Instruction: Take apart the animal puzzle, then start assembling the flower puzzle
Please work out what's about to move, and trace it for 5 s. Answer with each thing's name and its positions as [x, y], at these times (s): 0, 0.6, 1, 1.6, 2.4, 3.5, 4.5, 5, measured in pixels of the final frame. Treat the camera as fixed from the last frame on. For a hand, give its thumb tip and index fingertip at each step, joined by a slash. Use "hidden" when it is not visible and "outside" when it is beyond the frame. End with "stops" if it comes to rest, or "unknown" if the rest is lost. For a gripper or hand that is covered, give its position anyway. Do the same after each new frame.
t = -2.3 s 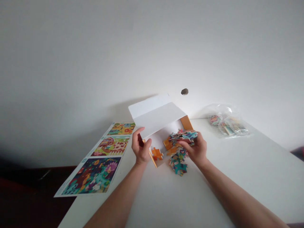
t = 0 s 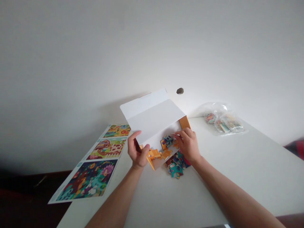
orange puzzle box with hinged lid: [157, 130] [159, 130] [159, 130] [157, 130] [141, 126] [151, 128] [154, 129] [156, 129]
pile of loose jigsaw pieces: [177, 163] [177, 163] [177, 163] [177, 163] [174, 157] [177, 165] stops
left hand: [150, 145]/[140, 133] [150, 145]/[140, 133] [150, 145]/[140, 133] [148, 144]/[139, 132] [134, 138]/[122, 131] [144, 144]/[133, 133] [146, 145]/[137, 133] [150, 147]/[141, 135]
right hand: [176, 136]/[174, 135] [169, 146]/[166, 139] [168, 145]/[168, 141] [172, 143]/[171, 143] [173, 152]/[171, 152] [165, 157]/[161, 153] [166, 150]/[162, 145] [162, 156]/[156, 153]

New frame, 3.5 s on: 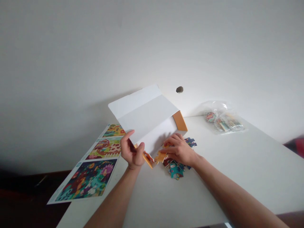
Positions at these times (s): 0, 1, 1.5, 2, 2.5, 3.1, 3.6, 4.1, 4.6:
orange puzzle box with hinged lid: [151, 127] [154, 128] [156, 128] [158, 126] [158, 126] [144, 124] [139, 124] [139, 124] [145, 123]
pile of loose jigsaw pieces: [177, 165] [177, 165] [177, 165] [177, 165] [177, 165] [177, 165] [174, 157] [175, 157] [176, 161]
left hand: [144, 143]/[133, 132] [146, 144]/[136, 132] [150, 146]/[140, 134] [153, 148]/[144, 137] [153, 147]/[144, 136] [138, 139]/[127, 131] [129, 136]/[119, 131] stops
right hand: [165, 156]/[161, 152] [166, 149]/[163, 144] [162, 155]/[156, 152] [156, 168]/[153, 159] [161, 157]/[155, 154] [172, 144]/[169, 143] [170, 154]/[166, 154] [172, 142]/[174, 146] [173, 139]/[175, 128]

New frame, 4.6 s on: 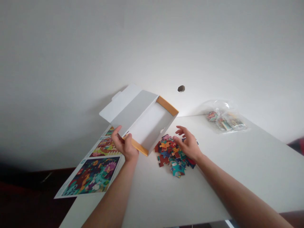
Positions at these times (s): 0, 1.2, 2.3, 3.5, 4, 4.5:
orange puzzle box with hinged lid: [146, 122] [163, 117] [175, 131] [163, 121] [271, 135] [269, 136]
left hand: [131, 134]/[121, 127] [147, 135]/[148, 129] unknown
right hand: [174, 137]/[176, 127] [184, 132]/[186, 127] [183, 134]/[183, 130] [187, 131]/[190, 129] [294, 159]/[294, 159] unknown

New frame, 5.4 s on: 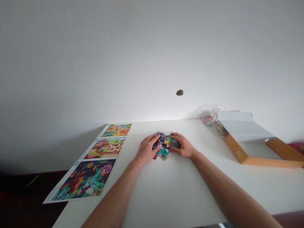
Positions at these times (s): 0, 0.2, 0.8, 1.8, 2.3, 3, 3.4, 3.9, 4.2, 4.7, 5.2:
left hand: [160, 145]/[161, 135] [155, 141]/[160, 135] [162, 149]/[160, 135] [158, 144]/[160, 138] [161, 151]/[162, 139] [156, 140]/[158, 135] [161, 139]/[164, 136] [161, 149]/[162, 137] [159, 146]/[161, 136] [157, 141]/[156, 135] [158, 138]/[156, 133]
right hand: [172, 149]/[169, 136] [174, 148]/[169, 138] [170, 148]/[172, 133] [176, 143]/[171, 136] [169, 148]/[169, 140] [172, 151]/[166, 138] [158, 165]/[161, 139] [167, 147]/[167, 136] [165, 154]/[168, 136] [167, 148]/[168, 136] [159, 154]/[169, 135]

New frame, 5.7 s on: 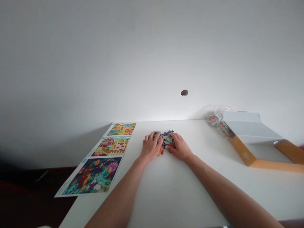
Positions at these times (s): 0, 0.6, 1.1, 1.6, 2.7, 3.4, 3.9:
right hand: [166, 148]/[168, 134] [166, 151]/[165, 135] [158, 157]/[166, 137] [170, 144]/[168, 136] [166, 149]/[166, 134] [167, 144]/[169, 135] [166, 146]/[167, 134]

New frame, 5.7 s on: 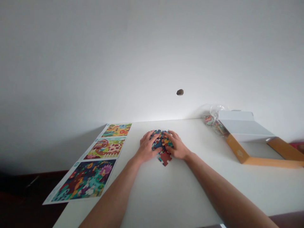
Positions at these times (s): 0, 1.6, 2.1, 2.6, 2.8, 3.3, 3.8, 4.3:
left hand: [160, 147]/[159, 135] [148, 140]/[149, 143] [145, 138]/[145, 141] [153, 140]/[155, 136] [159, 146]/[161, 139] [156, 140]/[158, 135] [156, 144]/[158, 135] [156, 144]/[157, 132]

